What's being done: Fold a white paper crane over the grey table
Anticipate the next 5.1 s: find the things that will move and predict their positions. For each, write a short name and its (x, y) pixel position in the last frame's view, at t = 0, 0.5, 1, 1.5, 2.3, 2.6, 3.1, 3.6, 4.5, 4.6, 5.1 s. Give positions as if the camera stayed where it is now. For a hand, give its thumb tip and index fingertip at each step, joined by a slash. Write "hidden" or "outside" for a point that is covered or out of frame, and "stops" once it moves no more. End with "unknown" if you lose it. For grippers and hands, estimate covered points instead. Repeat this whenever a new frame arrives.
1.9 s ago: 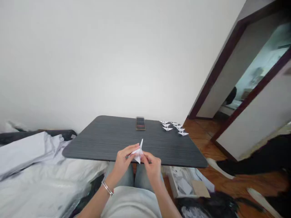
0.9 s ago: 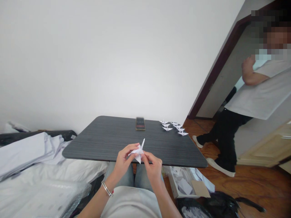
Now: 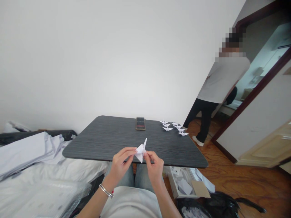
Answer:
left hand: (132, 155)/(138, 154) (135, 158)/(140, 155) (136, 155)/(138, 153) (134, 153)/(139, 152) (137, 153)/(140, 153) (139, 153)/(141, 153) (139, 153)/(141, 152) (137, 155)/(140, 149) (136, 153)/(139, 146) (135, 152)/(139, 145) (139, 158)/(140, 145)

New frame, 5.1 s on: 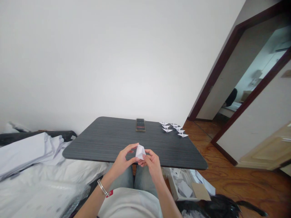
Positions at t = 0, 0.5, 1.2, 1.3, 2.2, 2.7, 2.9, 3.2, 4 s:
left hand: (138, 158)/(139, 145) (139, 154)/(141, 148) (142, 156)/(143, 150) (142, 156)/(144, 151) (140, 153)/(141, 150) (137, 149)/(138, 148) (139, 150)/(139, 149) (139, 151)/(139, 149) (135, 156)/(136, 158)
right hand: (142, 153)/(142, 152) (140, 155)/(139, 154) (138, 155)/(140, 156) (137, 156)/(139, 155) (137, 155)/(139, 155) (138, 156)/(138, 155) (138, 155)/(137, 158) (136, 157)/(136, 158) (138, 158)/(136, 160)

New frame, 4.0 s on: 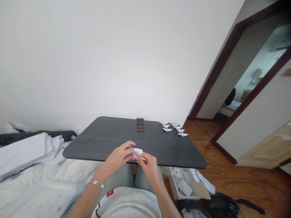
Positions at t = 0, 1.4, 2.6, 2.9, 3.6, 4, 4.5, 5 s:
left hand: (134, 156)/(135, 158) (136, 152)/(138, 145) (136, 151)/(137, 147) (134, 152)/(138, 149) (133, 151)/(134, 146) (133, 151)/(135, 147) (134, 151)/(134, 145) (135, 152)/(136, 148)
right hand: (137, 158)/(135, 160) (139, 156)/(141, 155) (142, 154)/(143, 155) (140, 155)/(140, 152) (142, 154)/(142, 151) (144, 154)/(142, 153) (144, 155)/(142, 155) (143, 155)/(141, 151)

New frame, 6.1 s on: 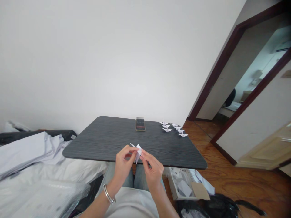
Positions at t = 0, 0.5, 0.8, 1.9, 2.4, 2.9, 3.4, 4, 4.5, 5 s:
left hand: (137, 152)/(140, 151) (137, 152)/(138, 151) (137, 153)/(139, 153) (138, 157)/(140, 157) (138, 157)/(139, 157) (139, 159)/(137, 159) (140, 154)/(136, 147) (138, 152)/(136, 148) (139, 152)/(136, 157) (138, 151)/(135, 158)
right hand: (143, 158)/(140, 156) (146, 157)/(141, 156) (146, 154)/(144, 150) (144, 157)/(142, 157) (143, 156)/(142, 157) (143, 157)/(143, 157) (143, 154)/(147, 152) (141, 154)/(142, 158) (141, 156)/(142, 163) (139, 157)/(140, 164)

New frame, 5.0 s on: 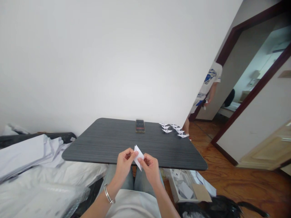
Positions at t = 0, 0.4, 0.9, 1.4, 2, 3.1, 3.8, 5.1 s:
white origami paper crane: (139, 157) (140, 156) (139, 156) (137, 158) (135, 157) (133, 154) stops
left hand: (138, 152)/(135, 159) (139, 155)/(139, 157) (136, 150)/(135, 159) (137, 152)/(137, 152) (132, 146)/(133, 149) (134, 149)/(133, 146) (135, 150)/(133, 140) (124, 142)/(127, 138)

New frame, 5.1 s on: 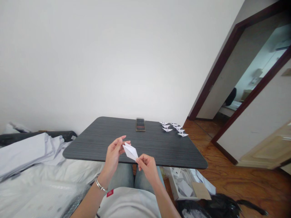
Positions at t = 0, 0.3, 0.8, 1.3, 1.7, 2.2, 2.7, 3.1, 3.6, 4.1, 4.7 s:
white origami paper crane: (131, 152) (131, 152) (132, 153) (135, 151) (139, 148) (137, 150) (138, 152) (139, 154) (138, 152) (136, 152) (135, 150)
left hand: (123, 140)/(126, 137) (134, 146)/(131, 138) (127, 144)/(132, 147) (127, 144)/(128, 140) (135, 150)/(137, 148) (134, 150)/(135, 151) (136, 153)/(137, 154) (137, 156)/(138, 155) (137, 154)/(137, 153) (135, 154)/(136, 152) (135, 153)/(133, 147)
right hand: (137, 158)/(138, 165) (137, 157)/(138, 164) (137, 157)/(137, 163) (141, 154)/(140, 161) (142, 153)/(141, 160) (140, 155)/(139, 162) (143, 151)/(142, 151) (141, 151)/(143, 153) (141, 153)/(140, 154) (141, 155)/(138, 152) (137, 156)/(135, 154)

